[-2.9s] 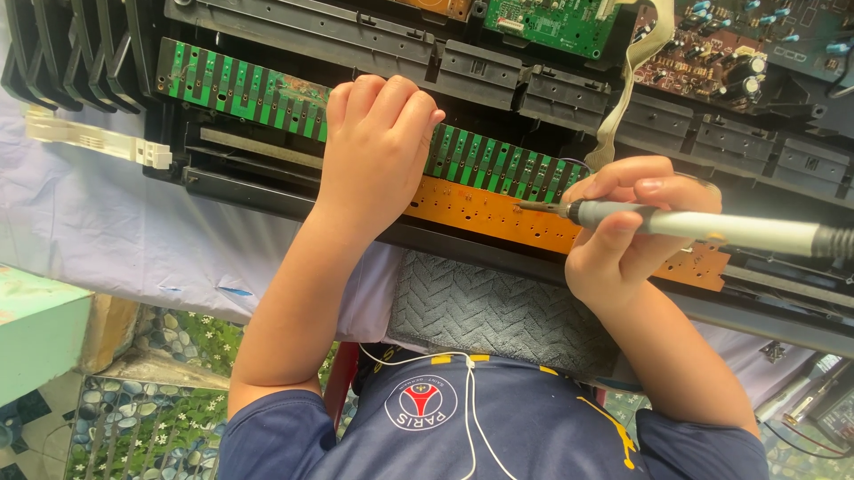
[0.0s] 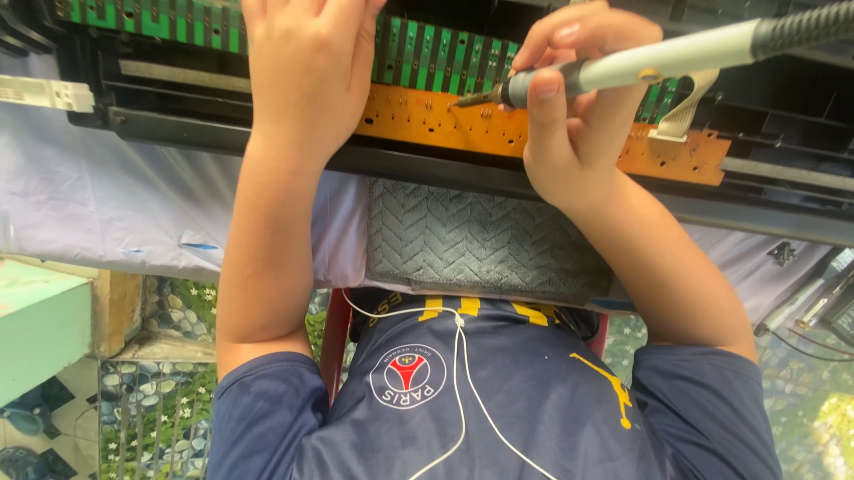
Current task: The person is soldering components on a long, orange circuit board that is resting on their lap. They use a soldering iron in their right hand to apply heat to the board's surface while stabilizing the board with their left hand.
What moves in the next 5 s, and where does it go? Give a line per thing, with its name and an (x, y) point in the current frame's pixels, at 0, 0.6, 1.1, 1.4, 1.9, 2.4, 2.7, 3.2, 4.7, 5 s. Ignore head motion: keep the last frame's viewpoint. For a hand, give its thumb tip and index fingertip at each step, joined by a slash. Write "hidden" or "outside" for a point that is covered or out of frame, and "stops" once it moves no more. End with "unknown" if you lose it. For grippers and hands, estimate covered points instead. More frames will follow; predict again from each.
white and grey soldering iron: (627, 68) (618, 73) (590, 85) (585, 75) (586, 89) (564, 100) (568, 95) (561, 98) (542, 127) (538, 132)
left hand: outside (322, 18)/outside (327, 21)/outside (326, 20)/outside (321, 30)/outside (320, 19)/outside (303, 8)/outside outside outside/(337, 10) (305, 1)/(337, 11)
right hand: (551, 70)/(567, 42) (541, 75)/(565, 43) (520, 90)/(550, 53) (515, 82)/(545, 47) (514, 96)/(542, 59) (496, 101)/(512, 69) (496, 98)/(511, 66) (496, 101)/(512, 72) (483, 135)/(499, 101) (478, 139)/(493, 105)

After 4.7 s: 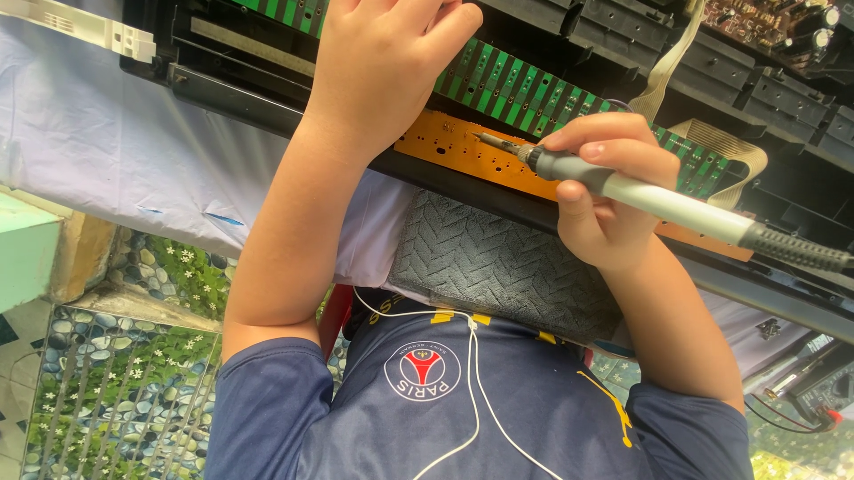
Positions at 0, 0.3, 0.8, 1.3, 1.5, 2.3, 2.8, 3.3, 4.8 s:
white and grey soldering iron: (634, 192) (627, 195) (604, 198) (609, 197) (605, 197) (597, 197) (598, 199) (599, 200) (689, 186)
left hand: (416, 9)/(447, 29) (415, 13)/(447, 31) (414, 18)/(441, 35) (413, 27)/(442, 39) (412, 29)/(443, 38) (416, 21)/(449, 31) (413, 23)/(444, 38) (415, 22)/(447, 35) (497, 52)/(529, 61)
right hand: (572, 185)/(596, 157) (565, 186)/(588, 159) (549, 190)/(561, 170) (552, 191)/(565, 172) (551, 192)/(562, 172) (544, 192)/(554, 171) (542, 195)/(553, 174) (544, 196)/(553, 174) (637, 173)/(657, 149)

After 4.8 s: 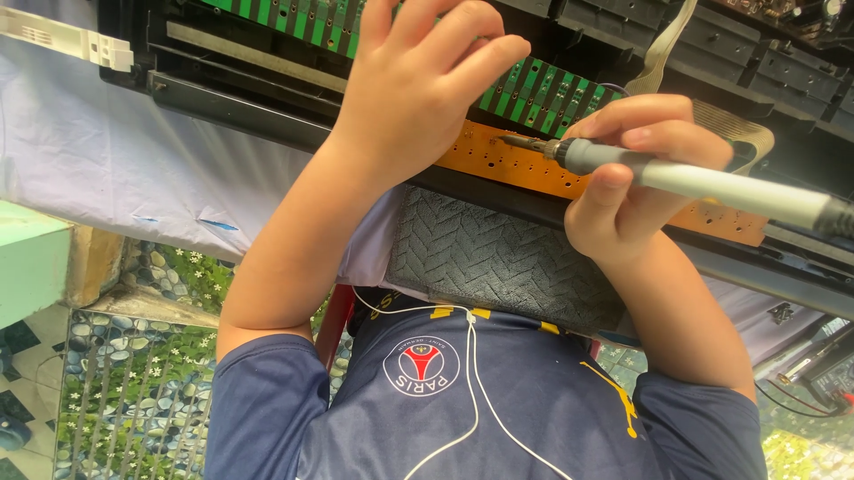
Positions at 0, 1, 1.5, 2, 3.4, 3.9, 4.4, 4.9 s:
white and grey soldering iron: (678, 179) (737, 174) (743, 175) (742, 159) outside (816, 90) (817, 93) (824, 103)
left hand: (474, 41)/(508, 49) (466, 41)/(478, 73) (473, 30)/(517, 42) (474, 25)/(513, 39) (469, 21)/(533, 14) (473, 24)/(527, 21) stops
right hand: (621, 167)/(644, 139) (708, 157)/(721, 121) (708, 157)/(723, 121) (710, 148)/(720, 110) outside (771, 85)/(772, 64) (778, 66)/(777, 76) (777, 89)/(776, 86)

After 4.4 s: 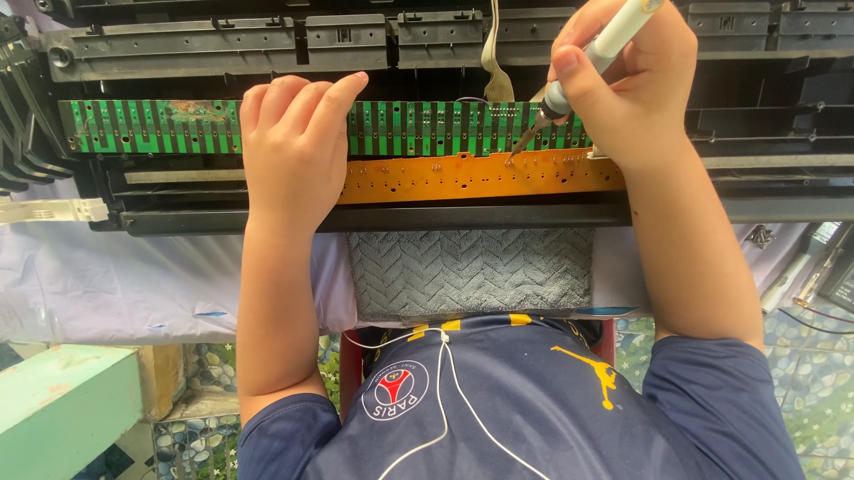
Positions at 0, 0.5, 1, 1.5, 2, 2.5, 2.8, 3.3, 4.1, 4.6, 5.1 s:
white and grey soldering iron: (603, 48) (606, 55) (615, 65) (611, 69) (629, 55) (634, 49) (623, 62) (648, 43) (648, 42) (663, 37) (655, 39)
right hand: (560, 40)/(567, 47) (560, 59)/(568, 55) (571, 73)/(578, 59) (565, 69)/(574, 62) (591, 52)/(589, 50) (599, 33)/(590, 54) (589, 46)/(582, 67) (614, 23)/(616, 42) (615, 19)/(618, 36) (633, 10)/(628, 26) (623, 16)/(622, 30)

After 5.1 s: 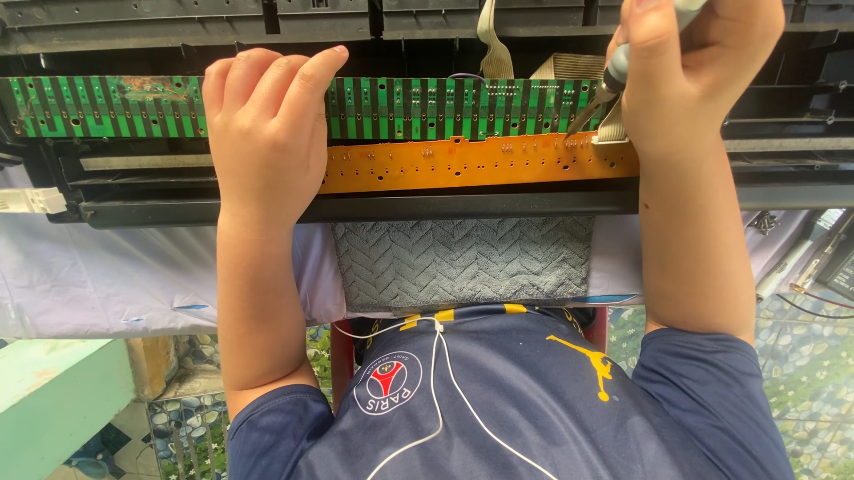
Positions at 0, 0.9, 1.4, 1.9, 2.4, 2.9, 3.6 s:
white and grey soldering iron: (678, 12) (708, 7) (689, 8) (706, 5) (690, 7) (693, 6) (702, 5)
right hand: outside outside/(666, 8) outside/(648, 10) outside outside/(650, 13) outside outside

